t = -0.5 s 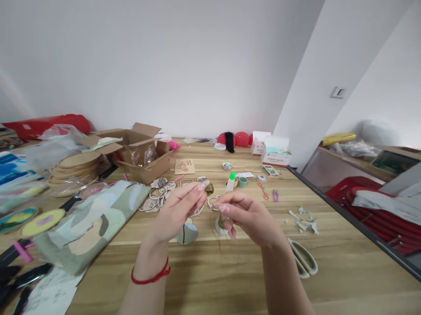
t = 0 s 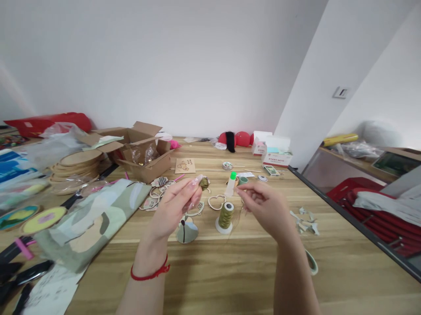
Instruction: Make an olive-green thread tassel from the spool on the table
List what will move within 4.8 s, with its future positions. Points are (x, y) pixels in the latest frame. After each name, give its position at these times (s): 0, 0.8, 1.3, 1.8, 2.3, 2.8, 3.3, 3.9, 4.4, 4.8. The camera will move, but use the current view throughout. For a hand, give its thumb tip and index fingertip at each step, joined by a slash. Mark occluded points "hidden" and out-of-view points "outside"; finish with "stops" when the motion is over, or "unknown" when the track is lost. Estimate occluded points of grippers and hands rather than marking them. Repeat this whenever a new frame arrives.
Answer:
left hand: (199, 180)/(191, 203) (195, 180)/(190, 202) (201, 177)/(197, 202) (197, 170)/(197, 191) (193, 171)/(192, 186) (195, 172)/(209, 183) (201, 172)/(216, 183) (205, 173)/(217, 188) (205, 173)/(211, 193) (207, 175)/(220, 192)
right hand: (238, 191)/(237, 192) (250, 196)/(245, 188) (217, 207)/(216, 201) (222, 216)/(216, 211) (216, 213)/(209, 192) (213, 214)/(206, 190) (213, 212)/(207, 188) (208, 216)/(206, 207) (207, 215)/(206, 214) (207, 210)/(203, 195)

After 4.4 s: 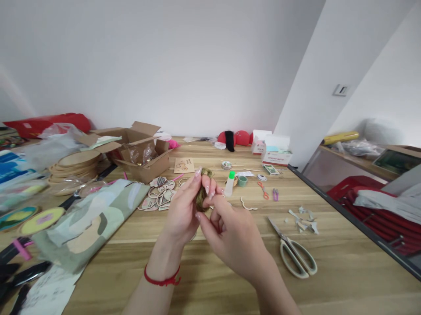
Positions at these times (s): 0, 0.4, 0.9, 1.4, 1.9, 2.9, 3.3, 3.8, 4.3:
olive-green thread tassel: (203, 191) (202, 190) (206, 192) (207, 194) (200, 190) (192, 194) (196, 194) (191, 189) (206, 191)
left hand: (201, 172)/(207, 193) (202, 174)/(215, 192) (207, 175)/(220, 189) (204, 174)/(215, 189) (196, 172)/(200, 189) (192, 173)/(193, 190) (193, 169)/(198, 187) (193, 178)/(197, 199) (206, 186)/(202, 209)
right hand: (203, 215)/(202, 214) (203, 210)/(199, 195) (203, 210)/(206, 204) (197, 225)/(212, 219) (201, 210)/(208, 226) (203, 217)/(202, 219) (197, 225)/(196, 209) (224, 204)/(218, 183) (219, 204)/(212, 200)

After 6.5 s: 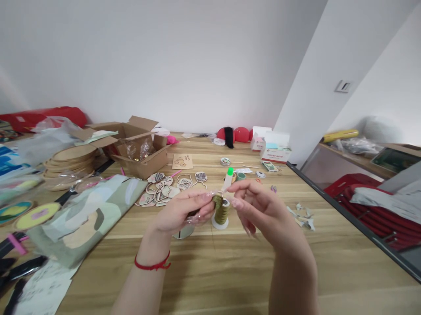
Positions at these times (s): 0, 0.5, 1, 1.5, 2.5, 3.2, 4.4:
left hand: (214, 194)/(200, 217) (219, 198)/(205, 216) (221, 202)/(204, 220) (219, 196)/(206, 214) (222, 200)/(206, 217) (220, 199)/(205, 220) (219, 203)/(204, 224)
right hand: (230, 201)/(226, 194) (223, 201)/(223, 216) (224, 197)/(228, 212) (220, 204)/(222, 212) (226, 195)/(227, 221) (218, 202)/(218, 219) (224, 191)/(235, 225)

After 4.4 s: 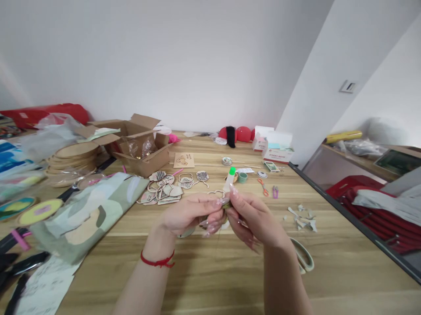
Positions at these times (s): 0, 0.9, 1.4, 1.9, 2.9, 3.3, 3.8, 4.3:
olive-green thread tassel: (224, 204) (222, 193) (223, 190) (201, 183) (203, 179) (204, 178) (204, 177) (200, 179)
left hand: (224, 202)/(208, 224) (219, 190)/(204, 210) (222, 189)/(207, 208) (201, 168)/(195, 187) (202, 169)/(197, 193) (202, 170)/(198, 191) (203, 170)/(198, 194) (198, 174)/(202, 198)
right hand: (229, 191)/(239, 225) (236, 180)/(228, 205) (241, 173)/(223, 191) (245, 182)/(235, 191) (199, 209)/(199, 208) (202, 202)/(197, 197) (203, 206)/(195, 205) (226, 204)/(226, 189)

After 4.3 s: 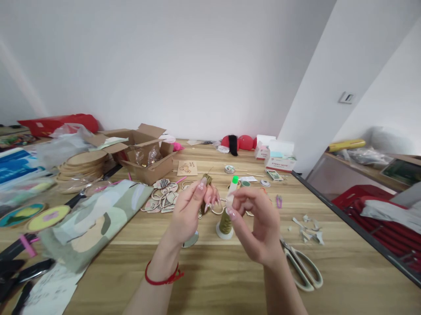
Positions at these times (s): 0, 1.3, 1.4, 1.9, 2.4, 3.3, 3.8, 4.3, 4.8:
olive-green thread tassel: (205, 188) (223, 202) (223, 202) (226, 200) (228, 203) (214, 198) (225, 207) (227, 209) (230, 210)
left hand: (203, 183)/(207, 207) (226, 206)/(214, 229) (225, 206)/(216, 229) (228, 205)/(221, 227) (229, 209)/(224, 231) (209, 195)/(199, 220) (220, 203)/(207, 230) (245, 222)/(228, 244) (233, 220)/(228, 232)
right hand: (231, 213)/(230, 198) (241, 210)/(220, 200) (241, 208)/(221, 199) (241, 205)/(223, 193) (241, 207)/(228, 194) (226, 222)/(228, 227) (234, 204)/(243, 219) (231, 205)/(243, 217) (237, 208)/(239, 221)

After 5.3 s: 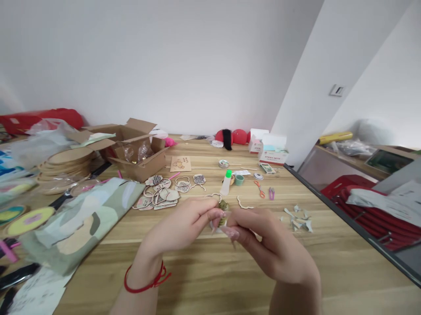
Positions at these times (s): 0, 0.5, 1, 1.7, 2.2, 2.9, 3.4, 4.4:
olive-green thread tassel: (224, 207) (221, 209) (224, 213) (225, 207) (210, 186) (212, 185) (207, 184) (207, 199)
left hand: (222, 209)/(210, 228) (219, 215)/(211, 237) (222, 218)/(212, 241) (221, 206)/(211, 228) (209, 181)/(195, 206) (211, 180)/(205, 205) (205, 179)/(198, 211) (210, 176)/(217, 194)
right hand: (228, 230)/(241, 249) (234, 231)/(243, 248) (237, 225)/(249, 245) (228, 230)/(240, 247) (233, 210)/(240, 226) (265, 175)/(263, 194) (244, 176)/(236, 186) (236, 191)/(227, 195)

